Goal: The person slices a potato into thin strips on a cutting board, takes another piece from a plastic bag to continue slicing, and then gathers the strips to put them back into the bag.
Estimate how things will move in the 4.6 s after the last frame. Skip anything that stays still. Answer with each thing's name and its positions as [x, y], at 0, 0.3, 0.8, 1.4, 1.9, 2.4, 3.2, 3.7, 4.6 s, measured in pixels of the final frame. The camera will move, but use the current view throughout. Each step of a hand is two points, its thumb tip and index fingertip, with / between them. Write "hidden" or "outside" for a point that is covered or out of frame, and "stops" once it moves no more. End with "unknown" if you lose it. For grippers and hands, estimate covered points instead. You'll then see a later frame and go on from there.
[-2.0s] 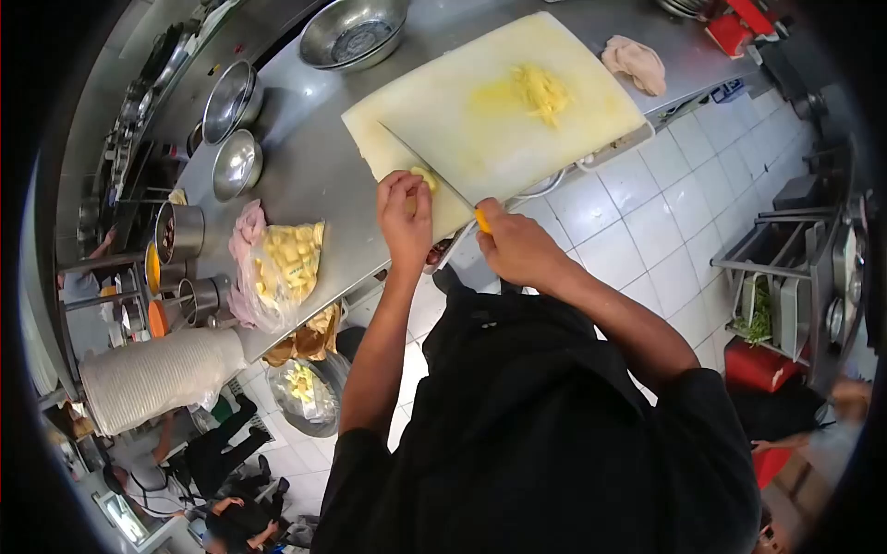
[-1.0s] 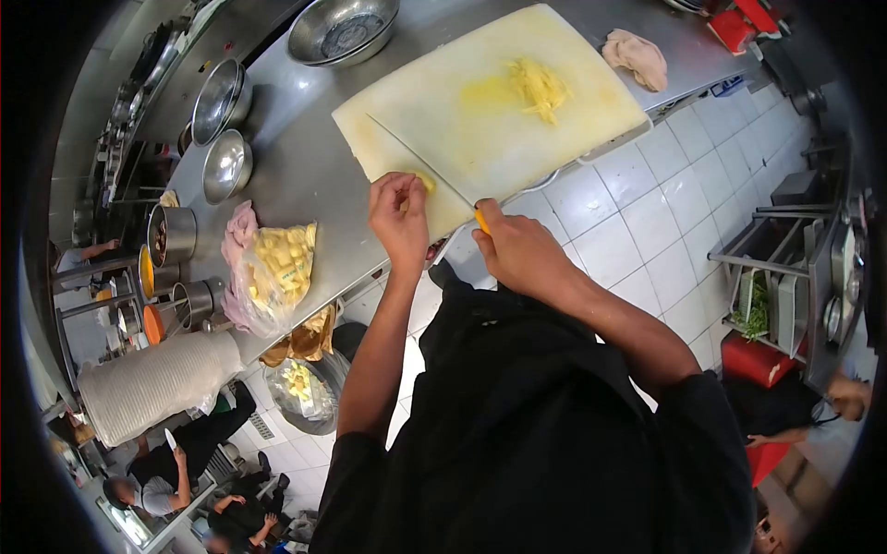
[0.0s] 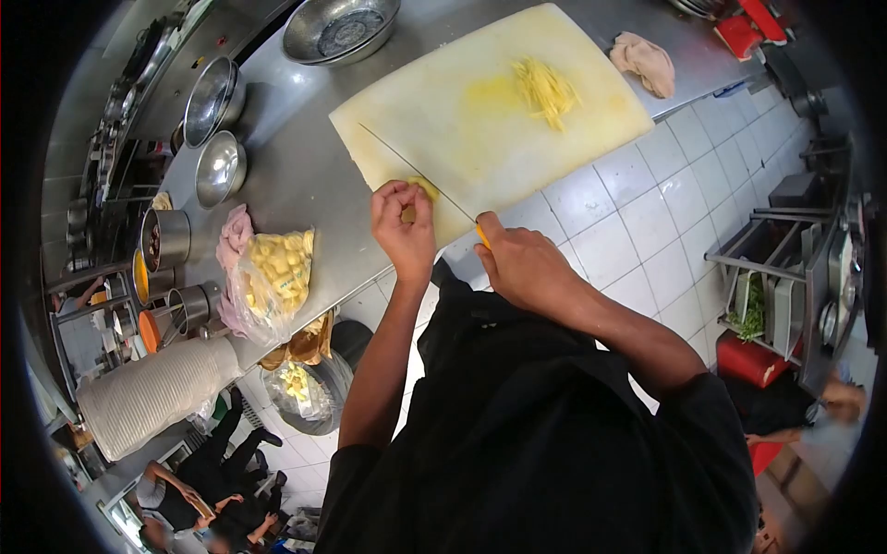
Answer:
long knife with orange handle: [435, 188] [427, 178] [424, 182] [417, 172] [421, 176] [420, 178] [423, 181] [416, 170] [422, 182]
right hand: [481, 250]/[491, 232] [469, 232]/[478, 215] [474, 245]/[483, 229] [461, 224]/[469, 209] [471, 240]/[482, 226] [472, 242]/[483, 228] [476, 245]/[484, 226] [462, 225]/[470, 210] [473, 242]/[483, 225]

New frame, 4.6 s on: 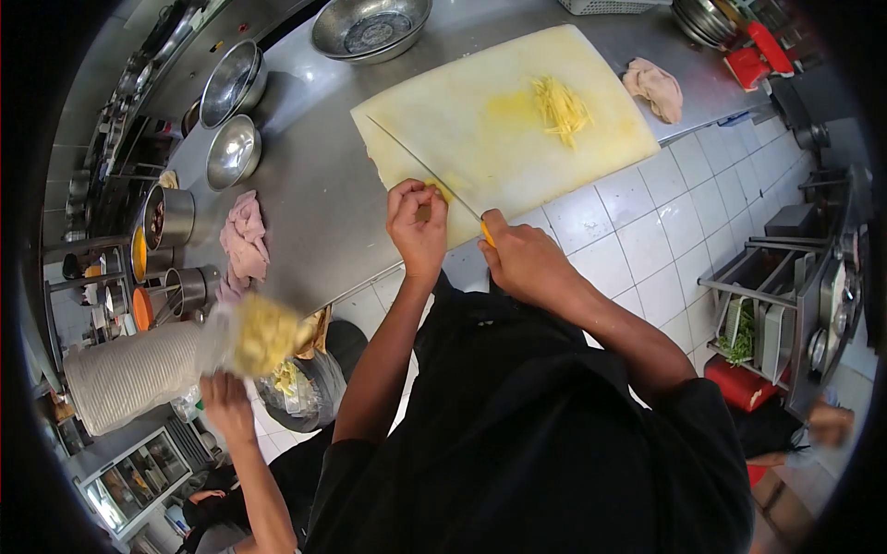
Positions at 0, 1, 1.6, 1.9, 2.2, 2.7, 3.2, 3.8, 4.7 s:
right hand: [485, 245]/[495, 230] [481, 232]/[492, 216] [483, 242]/[494, 229] [480, 242]/[491, 227] [480, 242]/[493, 229] [483, 240]/[486, 228] [477, 228]/[486, 213] [476, 238]/[488, 223] [472, 236]/[484, 220]

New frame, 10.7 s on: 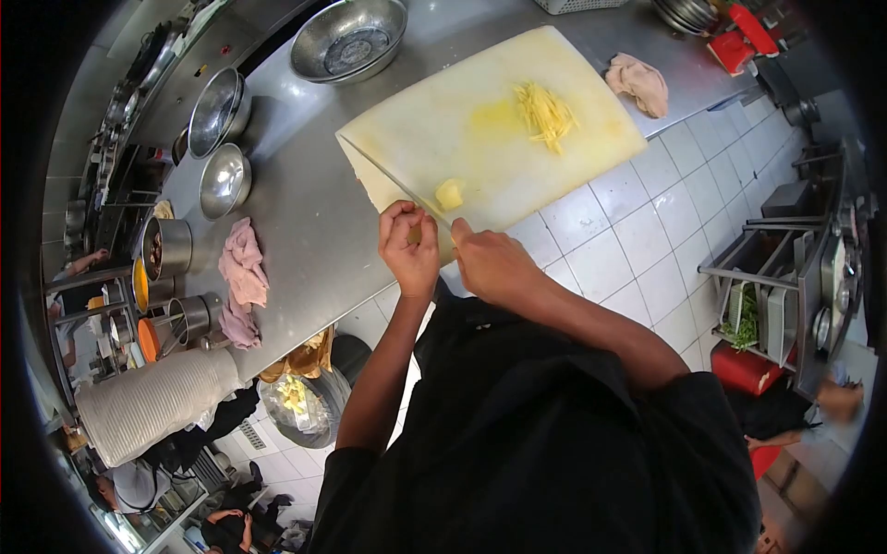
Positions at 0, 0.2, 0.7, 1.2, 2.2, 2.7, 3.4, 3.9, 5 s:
left hand: [425, 215]/[422, 216] [426, 212]/[424, 210] [427, 218]/[424, 195] [414, 212]/[434, 195] [422, 212]/[418, 209] stops
right hand: [461, 254]/[470, 243] [459, 247]/[467, 232] [461, 250]/[466, 232] [466, 257]/[467, 236] [457, 243]/[468, 225] [456, 240]/[468, 226] [456, 243]/[467, 231] [453, 245]/[465, 232] [448, 241]/[461, 233]

